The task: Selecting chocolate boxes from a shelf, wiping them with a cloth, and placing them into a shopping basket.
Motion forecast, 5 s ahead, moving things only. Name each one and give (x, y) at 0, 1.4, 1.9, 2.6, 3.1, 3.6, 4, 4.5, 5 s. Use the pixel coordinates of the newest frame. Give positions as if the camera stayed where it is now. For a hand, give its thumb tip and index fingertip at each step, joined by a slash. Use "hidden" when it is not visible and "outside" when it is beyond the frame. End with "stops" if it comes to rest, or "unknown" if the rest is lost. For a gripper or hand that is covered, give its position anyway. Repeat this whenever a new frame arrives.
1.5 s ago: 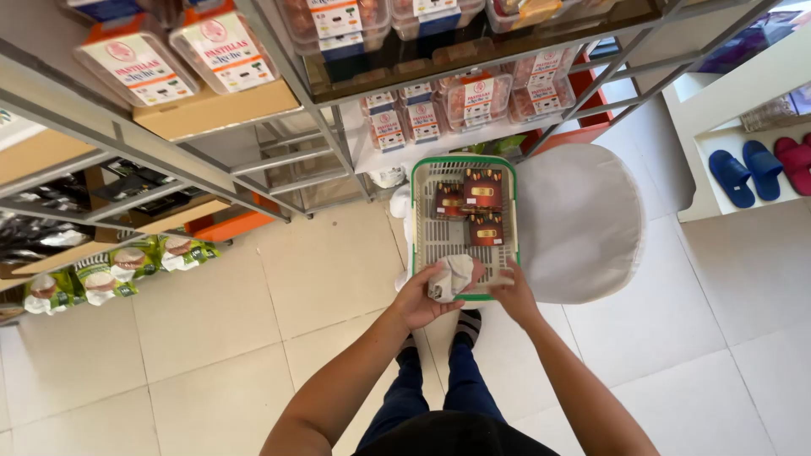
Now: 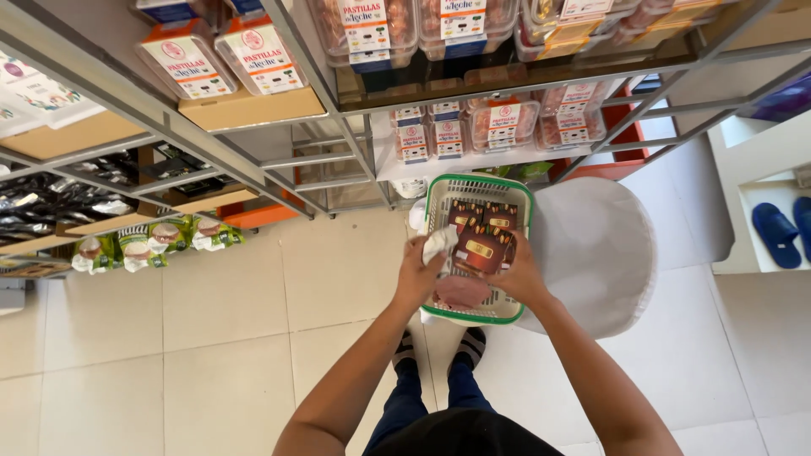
white wiping cloth: (438, 243) (461, 264) (483, 269) (471, 252) (489, 270) (459, 262) (430, 253) (441, 253) (453, 258)
brown Tablea chocolate box: (483, 250) (484, 277) (514, 265) (528, 255) (525, 253) (526, 255) (493, 279) (529, 293) (551, 306)
left hand: (449, 257)/(439, 238) (423, 265)/(462, 262) (459, 274)/(488, 263) (462, 270)/(476, 240) (467, 280)/(496, 267) (436, 278)/(465, 270) (439, 234)/(447, 225) (462, 255)/(455, 245) (455, 267)/(462, 241)
right hand: (479, 275)/(510, 231) (474, 302)/(524, 245) (507, 282)/(556, 232) (545, 275)/(581, 230) (536, 260)/(573, 229) (553, 264)/(578, 236) (514, 327)/(556, 235) (492, 328)/(629, 284) (564, 331)/(637, 255)

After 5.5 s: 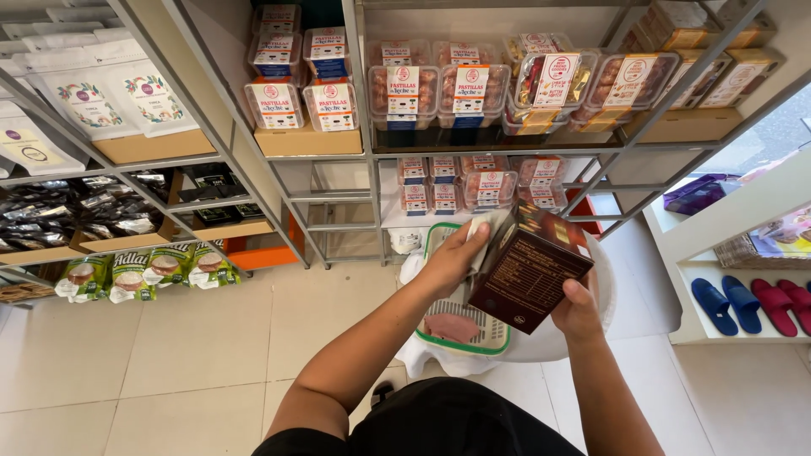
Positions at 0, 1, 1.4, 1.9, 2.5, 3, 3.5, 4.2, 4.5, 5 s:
white wiping cloth: (479, 237) (472, 235) (479, 225) (468, 223) (451, 239) (451, 229) (412, 214) (425, 180) (452, 162) (447, 75)
brown Tablea chocolate box: (531, 266) (535, 238) (542, 251) (536, 251) (516, 227) (522, 239) (493, 230) (485, 176) (525, 147) (556, 37)
left hand: (492, 223)/(497, 211) (494, 248)/(486, 226) (481, 242)/(487, 209) (475, 215)/(482, 218) (469, 238)/(470, 228) (451, 244)/(461, 211) (414, 214)/(418, 203) (435, 184)/(433, 178) (460, 163)/(455, 147) (412, 41)/(452, 59)
right hand: (565, 283)/(566, 229) (506, 270)/(589, 225) (553, 283)/(552, 239) (547, 289)/(552, 241) (491, 243)/(565, 204) (541, 262)/(534, 232) (512, 266)/(515, 236) (460, 212)/(529, 174) (501, 177)/(540, 141) (530, 95)/(555, 51)

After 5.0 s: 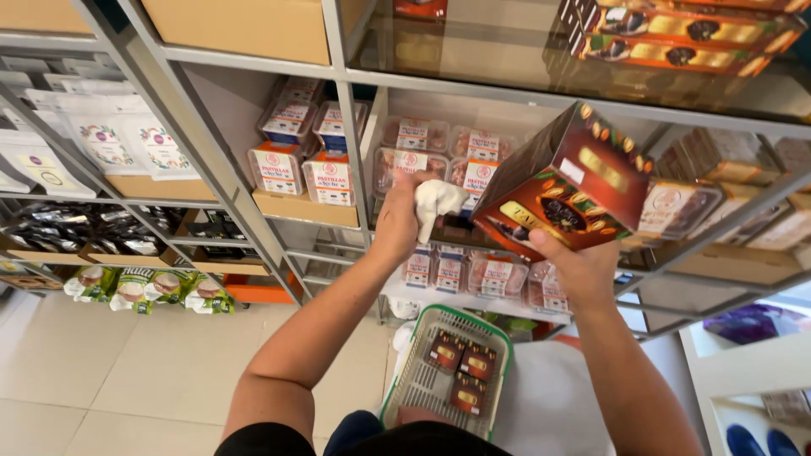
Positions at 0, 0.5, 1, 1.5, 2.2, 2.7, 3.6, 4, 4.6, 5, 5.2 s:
white wiping cloth: (436, 204) (447, 148) (457, 99) (465, 56) (463, 51) (467, 53) (442, 313) (453, 346) (432, 389) (426, 402) (423, 397)
brown Tablea chocolate box: (564, 185) (541, 1) outside outside outside outside hidden hidden hidden hidden hidden
brown Tablea chocolate box: (468, 394) (468, 394) (468, 394) (468, 394) (468, 394) (468, 394) (468, 394) (468, 394) (468, 394) (468, 394) (481, 383)
left hand: (401, 167)/(446, 187) (455, 34)/(475, 9) (461, 31)/(468, 2) (453, 34)/(467, 12) (456, 38)/(468, 12) (458, 40)/(472, 12) (440, 289)/(446, 299) (454, 336)/(456, 337) (434, 387)/(433, 378) (428, 399)/(427, 390) (426, 399)/(425, 389)
right hand: (527, 240)/(562, 198) (523, 40)/outside (491, 20)/outside (505, 10)/outside (520, 34)/(515, 10) (514, 39)/(513, 10) (505, 320)/(502, 316) (494, 382)/(496, 375) (462, 419)/(498, 421) (462, 398)/(502, 399) (461, 387)/(502, 389)

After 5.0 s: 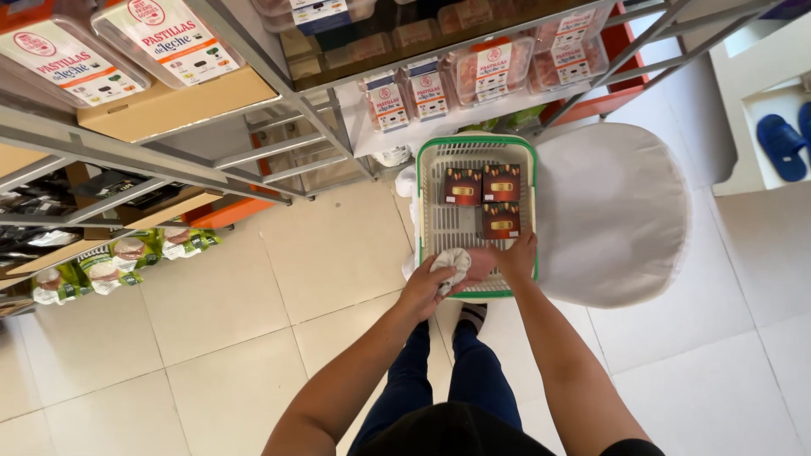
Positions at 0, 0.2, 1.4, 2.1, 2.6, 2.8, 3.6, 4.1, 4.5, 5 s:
white wiping cloth: (451, 267) (447, 266) hidden hidden hidden (429, 171) (713, 262) (553, 126) (550, 245) (442, 181)
brown Tablea chocolate box: (502, 220) (502, 215) (469, 293) (469, 392) (588, 346) (702, 436) (717, 397) (686, 325) (725, 267) (608, 357)
left hand: (453, 266)/(447, 253) (451, 268)/(444, 255) (403, 214)/(437, 216) (409, 202)/(470, 212) (456, 192)/(460, 187) (416, 157)/(430, 145) (626, 274)/(735, 264) (526, 161)/(555, 94) (532, 268)/(560, 204) (446, 187)/(450, 148)
right hand: (487, 240)/(530, 223) (481, 229)/(527, 211) (478, 288)/(540, 235) (494, 339)/(551, 219) (521, 304)/(609, 172) (542, 305)/(644, 159) (564, 294)/(621, 176) (603, 261)/(615, 180) (651, 192)/(644, 132) (582, 264)/(603, 172)

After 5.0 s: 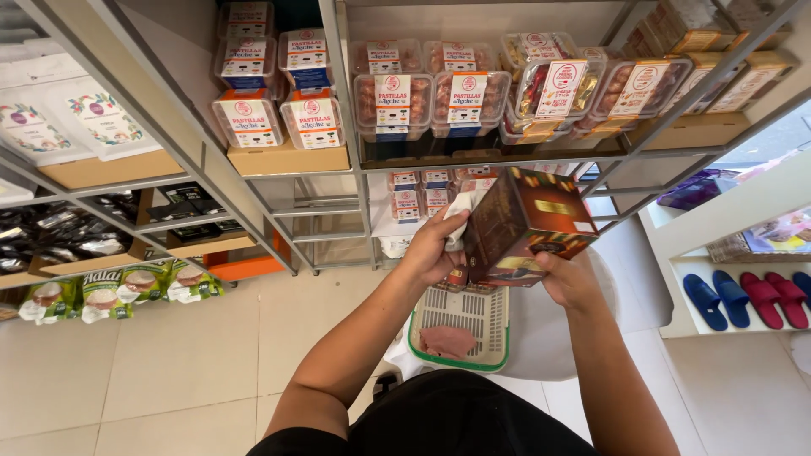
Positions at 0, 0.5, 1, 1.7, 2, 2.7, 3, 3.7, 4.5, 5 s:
white wiping cloth: (459, 215) (477, 228) (499, 214) (512, 234) (532, 234) (480, 247) (479, 246) (455, 251) (447, 194) (461, 108)
brown Tablea chocolate box: (526, 228) (544, 226) (557, 245) (578, 231) (587, 245) (544, 224) (548, 233) (536, 261) (508, 154) (536, 54)
left hand: (462, 215)/(464, 201) (490, 227)/(493, 214) (500, 212)/(506, 197) (516, 227)/(522, 222) (531, 243)/(542, 220) (483, 227)/(492, 221) (485, 236)/(493, 230) (449, 235)/(463, 244) (450, 172)/(462, 169) (473, 108)/(455, 81)
right hand: (528, 256)/(538, 214) (535, 250)/(588, 206) (585, 279)/(573, 237) (551, 261)/(637, 215) (596, 279)/(603, 234) (587, 241)/(600, 207) (531, 260)/(596, 216) (544, 304)/(552, 259) (535, 185)/(554, 143) (501, 120)/(544, 57)

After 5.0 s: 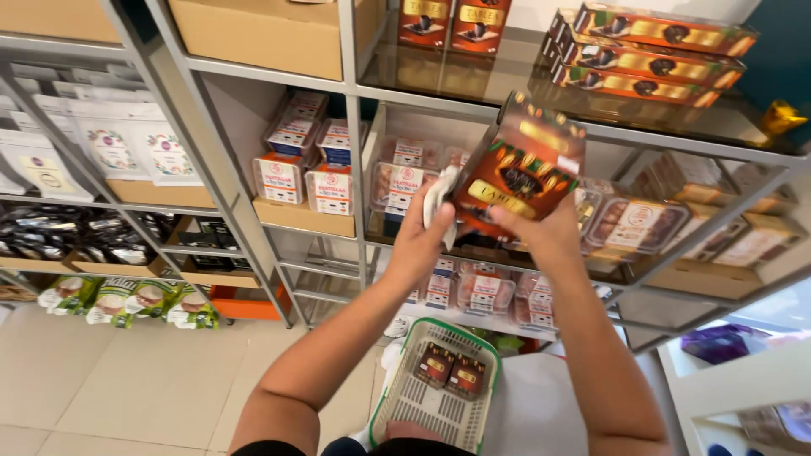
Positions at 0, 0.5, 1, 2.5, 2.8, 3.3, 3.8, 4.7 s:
white wiping cloth: (440, 203) (418, 10) (405, 16) (402, 18) hidden hidden hidden (460, 347)
brown Tablea chocolate box: (520, 168) (480, 21) outside (436, 11) (437, 52) hidden hidden hidden
left hand: (448, 205)/(440, 179) (422, 21)/(418, 9) (407, 32)/outside (402, 31)/outside (411, 49)/(408, 36) unknown
right hand: (475, 220)/(527, 172) (470, 53)/(514, 1) (437, 29)/outside (434, 25)/outside (457, 104)/(462, 80) (486, 381)/(489, 371) (477, 393)/(477, 386) (485, 359)/(498, 332)

